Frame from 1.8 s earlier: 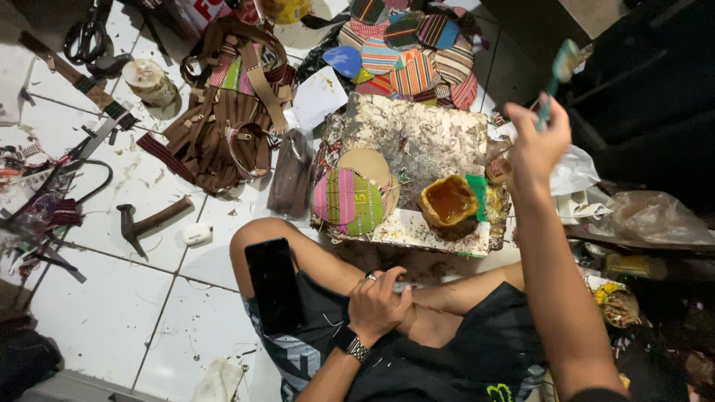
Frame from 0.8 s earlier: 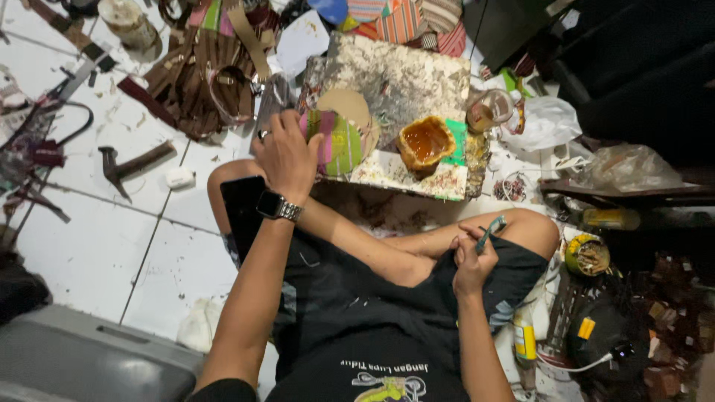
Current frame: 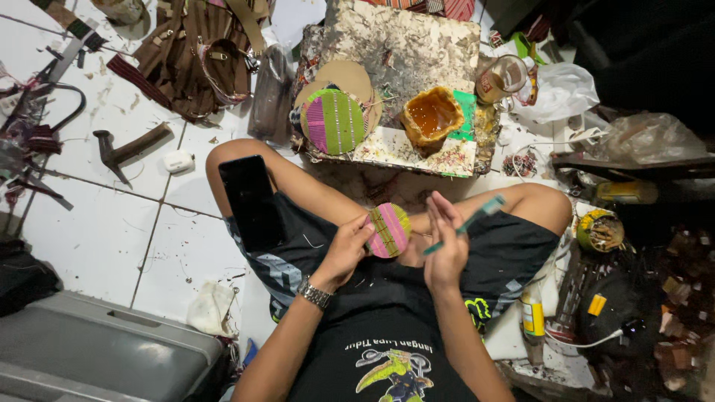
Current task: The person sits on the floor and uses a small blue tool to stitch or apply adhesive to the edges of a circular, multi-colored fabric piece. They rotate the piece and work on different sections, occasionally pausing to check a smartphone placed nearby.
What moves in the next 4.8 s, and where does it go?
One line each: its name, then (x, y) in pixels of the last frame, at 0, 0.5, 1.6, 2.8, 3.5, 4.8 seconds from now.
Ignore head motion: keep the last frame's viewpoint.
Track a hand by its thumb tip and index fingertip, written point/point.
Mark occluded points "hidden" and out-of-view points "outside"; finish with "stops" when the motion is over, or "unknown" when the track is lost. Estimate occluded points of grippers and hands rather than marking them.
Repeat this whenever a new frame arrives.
teal toothbrush: (465, 226) (432, 221) (446, 216) (448, 218) (488, 227) (420, 232)
pink and olive striped fabric disc: (388, 230) (393, 241) (398, 237) (399, 235) (436, 231) (365, 192)
black smartphone: (252, 203) (252, 203) (248, 203) (249, 202) (375, 251) (380, 267)
left hand: (376, 228)/(382, 215) (375, 221)/(377, 227) (274, 208)/(223, 204) (278, 215)/(226, 200) (368, 282)/(361, 232) (358, 188)/(358, 182)
right hand: (439, 220)/(440, 199) (400, 232)/(405, 222) (413, 228)/(416, 225) (414, 229)/(415, 224) (457, 229)/(454, 227) (410, 235)/(407, 245)

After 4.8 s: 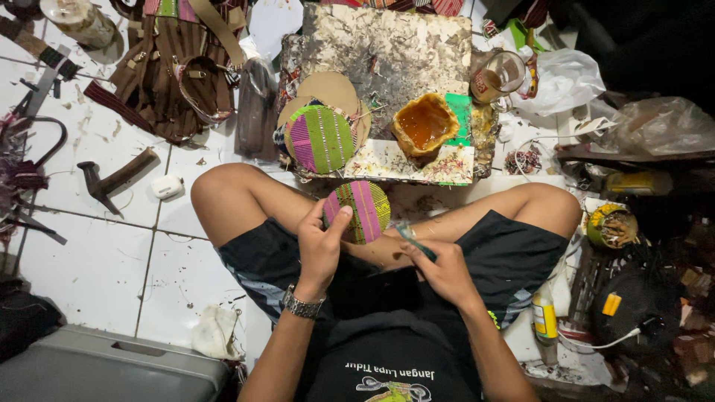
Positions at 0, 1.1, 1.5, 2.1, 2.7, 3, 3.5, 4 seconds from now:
teal toothbrush: (419, 246) (462, 158) (448, 129) (461, 168) (471, 213) (489, 208) (507, 202) (491, 206)
pink and olive striped fabric disc: (357, 212) (378, 229) (373, 223) (384, 211) (403, 226) (433, 222) (446, 214) (434, 222)
black smartphone: (378, 291) (378, 291) (378, 291) (378, 291) (378, 291) (393, 293) (383, 264) (244, 225)
left hand: (349, 209)/(349, 202) (386, 226)/(372, 223) (377, 217)/(363, 219) (386, 209)/(369, 198) (411, 228)/(403, 208) (405, 265)/(391, 245) (387, 291)/(381, 238) (269, 228)/(208, 202)
right hand: (409, 250)/(407, 260) (474, 175)/(467, 157) (457, 144)/(456, 135) (474, 184)/(471, 171) (451, 232)/(450, 209) (457, 230)/(463, 218) (473, 222)/(480, 215) (457, 226)/(462, 216)

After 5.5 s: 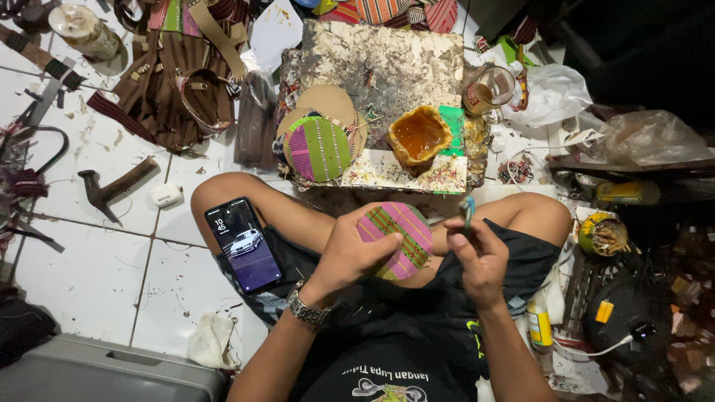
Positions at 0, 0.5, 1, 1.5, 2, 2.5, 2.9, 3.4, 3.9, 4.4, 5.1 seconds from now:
teal toothbrush: (468, 220) (433, 229) (471, 209) (459, 223) (460, 223) (451, 229) (471, 227) (448, 237) (443, 235) (436, 239) (439, 255)
pink and olive striped fabric disc: (394, 240) (398, 254) (388, 240) (381, 236) (375, 235) (383, 239) (373, 234) (391, 253) (398, 260) (398, 280) (396, 272)
left hand: (405, 240)/(403, 216) (396, 253)/(395, 263) (387, 241)/(391, 236) (387, 232)/(380, 216) (381, 234)/(374, 217) (386, 239)/(382, 221) (375, 232)/(366, 210) (399, 256)/(387, 237) (404, 253)/(406, 249) (401, 265)/(395, 255) (409, 261)/(410, 240)
right hand: (456, 232)/(448, 223) (410, 232)/(412, 228) (458, 217)/(447, 230) (441, 236)/(427, 232) (438, 236)/(432, 243) (428, 239)/(424, 244) (451, 232)/(445, 246) (420, 248)/(421, 247) (404, 257)/(415, 234) (430, 265)/(413, 248) (445, 256)/(429, 256)

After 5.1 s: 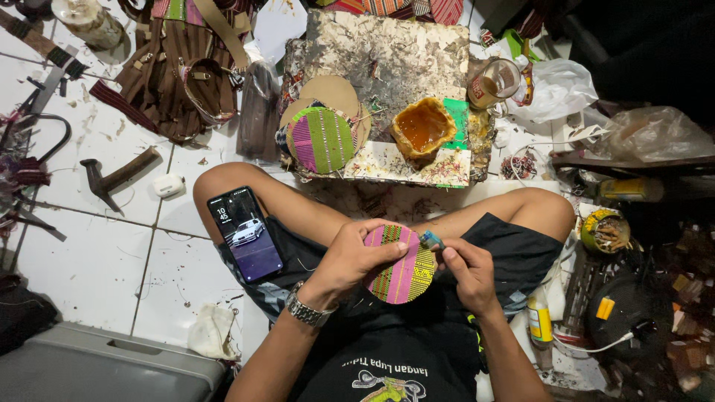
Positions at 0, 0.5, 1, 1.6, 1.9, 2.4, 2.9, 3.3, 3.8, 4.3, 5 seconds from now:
teal toothbrush: (441, 248) (451, 255) (452, 255) (452, 261) (462, 242) (458, 254) (458, 258) (451, 238) (456, 245) stops
pink and olive striped fabric disc: (399, 264) (394, 264) (389, 252) (380, 245) (388, 262) (388, 274) (382, 262) (395, 249) (396, 276) (392, 282) (402, 282)
left hand: (412, 253)/(412, 232) (402, 253)/(395, 230) (394, 232)/(391, 219) (383, 223)/(379, 211) (398, 244)/(397, 230) (402, 259)/(406, 246) (392, 248)/(385, 233) (398, 239)/(383, 234) (417, 265)/(415, 256) (414, 271)/(418, 257) (416, 272)/(416, 248)
right hand: (448, 249)/(432, 249) (457, 257)/(440, 258) (459, 257)/(443, 257) (456, 262)/(444, 257) (472, 247)/(462, 240) (467, 252)/(460, 247) (470, 255)/(460, 251) (441, 258)/(433, 240) (467, 248)/(449, 241) stops

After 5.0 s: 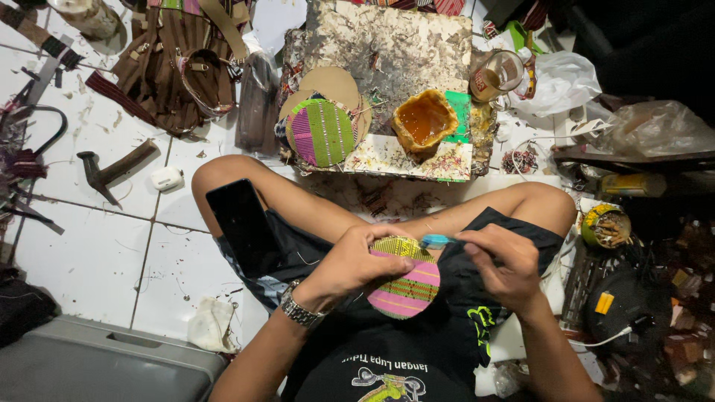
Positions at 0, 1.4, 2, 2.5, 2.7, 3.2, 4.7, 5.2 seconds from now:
teal toothbrush: (456, 240) (458, 237) (454, 240) (467, 236) (487, 185) (447, 123) (438, 231) (435, 235)
pink and olive striped fabric disc: (402, 277) (400, 270) (399, 273) (389, 267) (389, 260) (393, 257) (402, 272) (404, 281)
left hand: (416, 267)/(417, 243) (409, 256)/(414, 230) (407, 258)/(412, 239) (395, 255)/(397, 232) (389, 244)/(384, 231) (399, 245)/(390, 238) (415, 262)/(415, 255) (416, 270)/(412, 266)
right hand: (467, 242)/(455, 235) (468, 238)/(456, 230) (469, 240)/(460, 234) (483, 239)/(472, 232) (495, 200)/(492, 185) (463, 140)/(457, 127) (452, 231)/(441, 223) (452, 233)/(445, 228)

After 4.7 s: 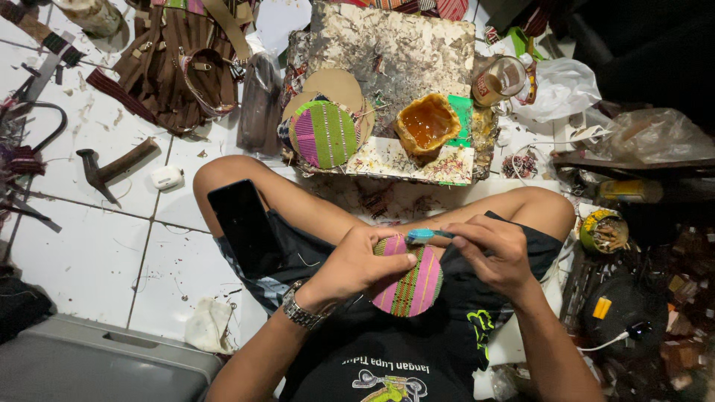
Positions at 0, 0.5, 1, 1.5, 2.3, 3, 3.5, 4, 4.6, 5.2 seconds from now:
teal toothbrush: (440, 234) (437, 239) (445, 242) (447, 234) (446, 238) (451, 235) (459, 238) (450, 231) (471, 229) (464, 141)
pink and olive striped fabric disc: (404, 276) (406, 285) (404, 283) (403, 272) (401, 273) (402, 275) (399, 271) (403, 269) (396, 263) (396, 263)
left hand: (417, 266)/(417, 259) (418, 273)/(414, 270) (417, 271)/(410, 269) (413, 258)/(416, 240) (410, 257)/(413, 244) (407, 262)/(411, 247) (403, 259)/(405, 247) (405, 257)/(410, 241) (399, 249)/(400, 229) (405, 256)/(401, 234)
right hand: (454, 236)/(444, 227) (454, 237)/(447, 232) (466, 238)/(455, 232) (461, 237)/(452, 230) (467, 237)/(461, 231) (467, 236)/(459, 232) (477, 238)/(471, 232) (468, 235)/(462, 229) (487, 233)/(480, 226) (478, 166)/(472, 149)

